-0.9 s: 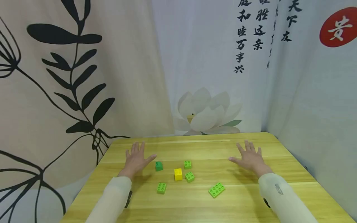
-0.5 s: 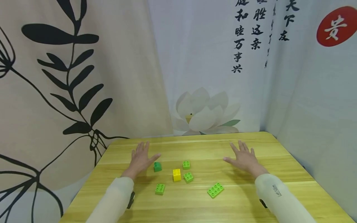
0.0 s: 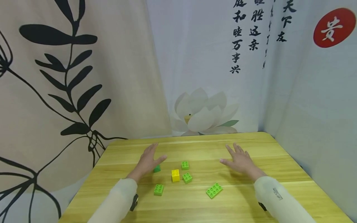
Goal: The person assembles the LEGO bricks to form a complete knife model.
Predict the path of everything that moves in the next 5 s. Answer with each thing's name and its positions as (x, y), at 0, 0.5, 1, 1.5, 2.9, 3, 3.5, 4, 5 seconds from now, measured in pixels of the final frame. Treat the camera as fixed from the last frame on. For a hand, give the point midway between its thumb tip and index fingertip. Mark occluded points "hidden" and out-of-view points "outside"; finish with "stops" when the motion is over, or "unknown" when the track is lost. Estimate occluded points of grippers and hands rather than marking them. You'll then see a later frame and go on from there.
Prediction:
yellow square brick: (176, 176) (176, 176) (176, 176) (176, 176) (176, 176) (176, 176) (175, 175) (177, 175) (192, 176)
small lime green square brick: (187, 178) (187, 178) (187, 178) (187, 178) (187, 178) (187, 178) (187, 178) (187, 178) (199, 178)
left hand: (158, 149) (165, 154) (169, 160) (169, 163) (172, 173) (172, 173) (171, 174) (171, 175) (187, 176)
right hand: (220, 152) (217, 154) (213, 158) (211, 164) (213, 185) stops

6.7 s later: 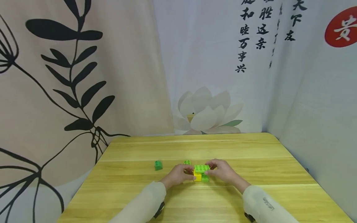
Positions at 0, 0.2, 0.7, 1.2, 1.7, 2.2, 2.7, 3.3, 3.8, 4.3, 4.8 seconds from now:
right hand: (201, 168) (199, 169) (197, 171) (196, 172) (196, 173) (196, 172) (196, 171) stops

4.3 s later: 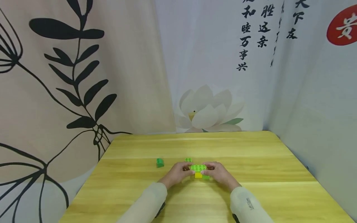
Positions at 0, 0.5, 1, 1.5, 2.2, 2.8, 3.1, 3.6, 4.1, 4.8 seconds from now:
small lime green square brick: (206, 177) (206, 177) (206, 177) (206, 177) (206, 174) (209, 173) (214, 171) (212, 162) (204, 161) (197, 164)
right hand: (198, 168) (198, 167) (199, 168) (207, 170) (205, 172) (207, 173) (212, 170) (210, 161) (202, 161) (196, 164)

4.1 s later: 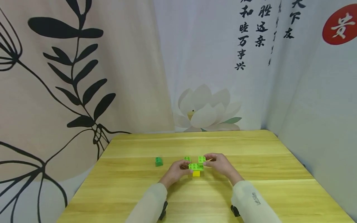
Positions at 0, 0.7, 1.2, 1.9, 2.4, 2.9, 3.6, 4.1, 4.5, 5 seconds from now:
small lime green square brick: (202, 160) (196, 163) stops
left hand: (189, 168) (189, 167) (189, 167) (189, 167) (190, 167) (189, 167) (181, 159) (175, 159) (169, 164) (160, 171)
right hand: (200, 160) (194, 163) stops

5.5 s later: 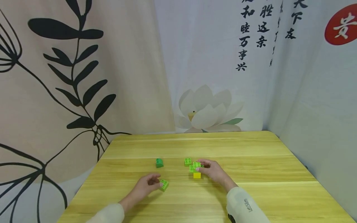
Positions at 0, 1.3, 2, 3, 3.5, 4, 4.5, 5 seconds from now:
small lime green square brick: (163, 185) (163, 184) (163, 181) (184, 161) (188, 159) (192, 159) (194, 160) (196, 161)
left hand: (159, 179) (161, 185) (159, 181) (179, 161) (184, 159) (188, 159) (189, 159) (192, 161)

